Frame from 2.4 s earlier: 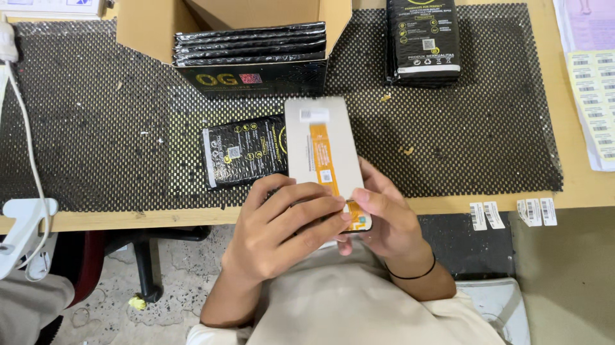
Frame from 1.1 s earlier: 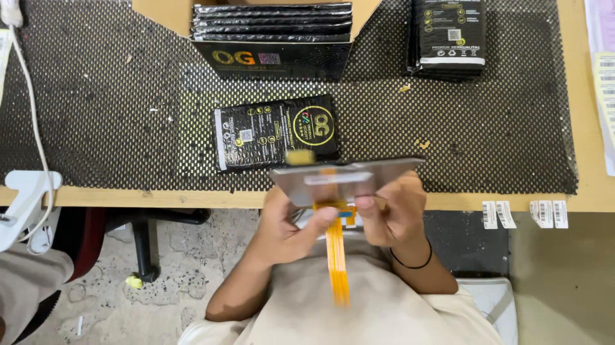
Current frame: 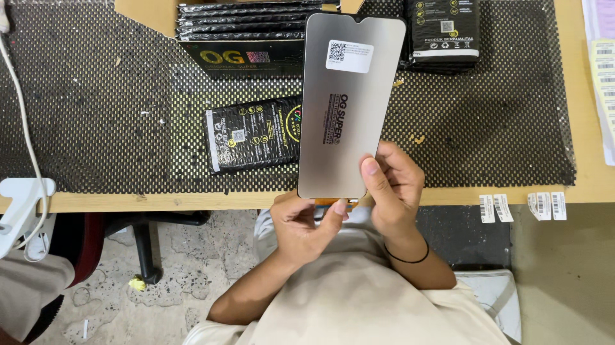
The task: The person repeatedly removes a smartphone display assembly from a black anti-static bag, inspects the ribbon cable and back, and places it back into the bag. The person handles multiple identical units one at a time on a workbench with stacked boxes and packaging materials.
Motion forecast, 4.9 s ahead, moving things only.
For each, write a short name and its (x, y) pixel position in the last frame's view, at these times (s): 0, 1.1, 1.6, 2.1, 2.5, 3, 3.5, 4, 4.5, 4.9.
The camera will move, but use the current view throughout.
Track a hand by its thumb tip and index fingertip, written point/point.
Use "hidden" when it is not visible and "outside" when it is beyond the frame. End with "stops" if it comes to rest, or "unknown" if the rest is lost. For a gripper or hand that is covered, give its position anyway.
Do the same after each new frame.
phone display with orange ribbon cable: (348, 107) (425, 78) (381, 96) (364, 148) (341, 141) (385, 155) (381, 146) (345, 92) (357, 110) (359, 114)
clear printed protective film: hidden hidden hidden hidden (341, 141) (385, 155) (381, 154) (402, 182) (403, 188) (403, 188)
left hand: (346, 203)/(343, 203) (344, 250)/(342, 233) (364, 250)/(353, 251) (326, 204)/(331, 192) (285, 181)/(282, 195) (352, 220)/(331, 176) (366, 199)/(356, 191) (353, 172)/(331, 142) (351, 188)/(325, 150) (344, 190)/(325, 156)
right hand: (370, 162)/(357, 158) (426, 130)/(415, 135) (390, 164)/(381, 154) (365, 196)/(358, 159) (416, 133)/(407, 126) (468, 126)/(465, 113) (407, 152)/(406, 159) (492, 172)/(485, 164) (477, 161)/(469, 154) (472, 159)/(465, 153)

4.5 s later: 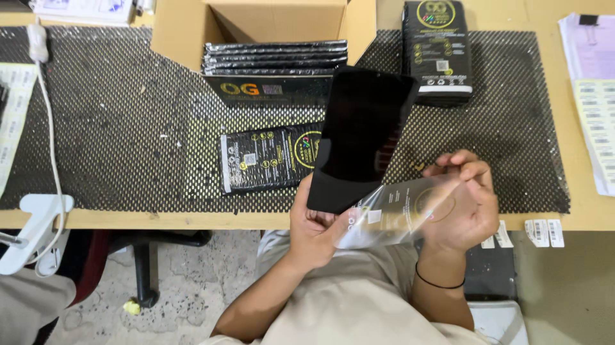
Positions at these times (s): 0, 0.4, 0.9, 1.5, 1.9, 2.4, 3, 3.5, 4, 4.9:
phone display with orange ribbon cable: (359, 139) (361, 142) (348, 143) (375, 184) (372, 208) (321, 216) (319, 217) (355, 203) (348, 160) (377, 189)
clear printed protective film: (404, 213) (403, 213) (396, 217) (393, 174) (388, 187) (325, 209) (320, 220) (370, 206) (348, 160) (377, 189)
left hand: (354, 211)/(329, 175) (347, 213)/(329, 180) (342, 211)/(319, 184) (336, 206)/(346, 172) (324, 183)/(343, 186) (268, 179)/(293, 181) (256, 188)/(285, 185) (304, 204)/(324, 187) (284, 195)/(305, 172) (326, 231)/(343, 200)
right hand: (472, 188)/(465, 182) (468, 186)/(461, 180) (469, 191)/(460, 187) (469, 157)/(467, 164) (462, 165)/(458, 170) (414, 205)/(411, 207) (403, 214)/(401, 218) (454, 195)/(450, 199) (433, 193)/(424, 192) (432, 154)/(427, 145)

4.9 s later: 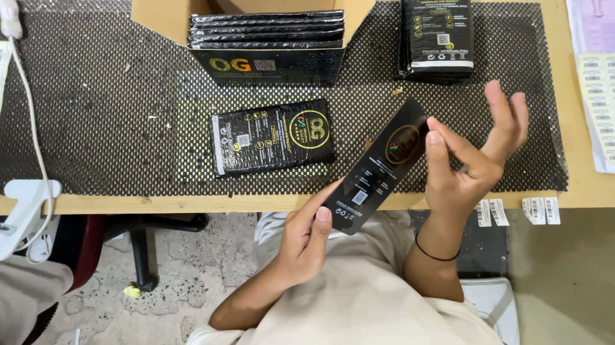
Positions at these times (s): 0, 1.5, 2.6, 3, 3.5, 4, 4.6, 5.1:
phone display with orange ribbon cable: (378, 168) (358, 207) (319, 177) (323, 179) (329, 180) (332, 183) (370, 215) (331, 153)
clear printed protective film: (378, 168) (358, 207) (319, 177) (323, 179) (329, 180) (332, 183) hidden hidden
left hand: (325, 211)/(343, 180) (350, 216)/(338, 223) (301, 184)/(318, 181) (307, 181)/(321, 183) (313, 185)/(325, 193) (314, 182)/(328, 195) (351, 216)/(366, 209) (354, 218)/(324, 161)
right hand: (435, 130)/(430, 121) (369, 207)/(363, 189) (351, 211)/(351, 179) (360, 192)/(358, 197) (358, 189)/(358, 196) (368, 182)/(359, 203) (396, 182)/(409, 216) (466, 233)/(485, 191)

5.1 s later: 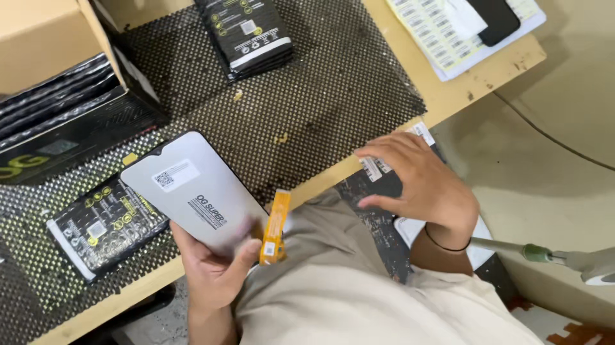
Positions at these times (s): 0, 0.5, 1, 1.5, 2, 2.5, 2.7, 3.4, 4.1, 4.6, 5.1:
phone display with orange ribbon cable: (197, 196) (232, 192) (239, 197) (224, 202) (275, 183) (316, 122) (321, 129) (339, 131) hidden hidden hidden
black OG anti-static bag: (108, 222) (108, 222) (108, 222) (108, 222) (108, 222) (136, 232) (157, 241) (162, 236) (197, 208) (224, 204) outside
white barcode sticker: (370, 168) (377, 163) (240, 215) (220, 199) (271, 177) (330, 107) (341, 118) (361, 123) hidden hidden hidden
left hand: (254, 245)/(200, 205) (261, 232)/(227, 204) (274, 237)/(231, 198) (258, 228)/(224, 204) (226, 256)/(178, 204) (205, 234)/(144, 191) (237, 256)/(164, 210) (237, 227)/(190, 190) (256, 210)/(201, 177) (170, 232)/(173, 203) outside
right hand: (355, 203)/(353, 156) (370, 171)/(376, 163) (238, 220)/(232, 202) (226, 187)/(242, 131) (280, 175)/(283, 120) (335, 119)/(368, 88) (345, 133)/(384, 106) (358, 135)/(409, 116) (272, 201)/(279, 147) (280, 185)/(293, 150) (261, 196)/(250, 160)

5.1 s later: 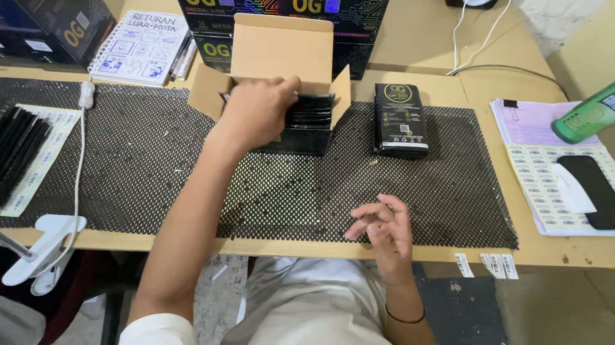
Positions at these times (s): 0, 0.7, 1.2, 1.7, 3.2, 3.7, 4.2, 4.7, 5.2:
black OG anti-static bag: (401, 116) (401, 116) (425, 124) (386, 248) (307, 171) stops
phone display with orange ribbon cable: hidden hidden hidden hidden (385, 221) (346, 173) (363, 155) (356, 158) (354, 161)
left hand: (278, 99)/(283, 95) (347, 247)/(340, 223) (344, 243)/(341, 221) (367, 267)/(359, 212) (352, 236)/(363, 211) (337, 210)/(330, 180) (357, 233)/(362, 237) (328, 231)/(328, 258) (357, 241)/(357, 242)
right hand: (373, 226)/(377, 200) (430, 218)/(427, 192) (441, 135)/(439, 134) (354, 288)/(350, 256) (435, 202)/(423, 209) (363, 218)/(361, 216) (380, 206)/(371, 199) (374, 209)/(366, 196) (374, 213)/(366, 198)

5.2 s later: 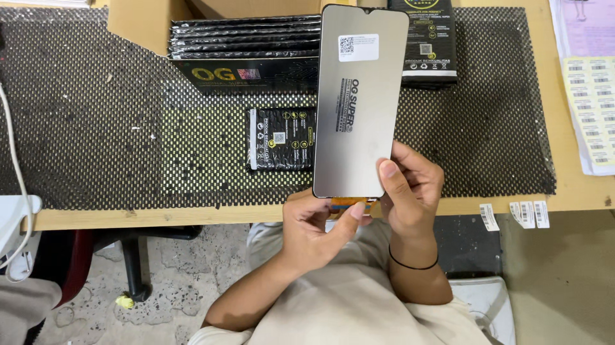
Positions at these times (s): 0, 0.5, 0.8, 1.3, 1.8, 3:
phone display with orange ribbon cable: (358, 102) (356, 104) (397, 94) (405, 88) (396, 91) (399, 91)
left hand: (364, 209)/(364, 210) (367, 204)/(360, 192) (357, 212)/(365, 214) (350, 256)/(342, 244) (391, 296)/(388, 263) (364, 283)/(362, 257)
right hand: (385, 169)/(374, 149) (379, 171)/(370, 157) (399, 170)/(393, 155) (421, 141)/(422, 169) (412, 138)/(398, 142) (409, 143)/(394, 135)

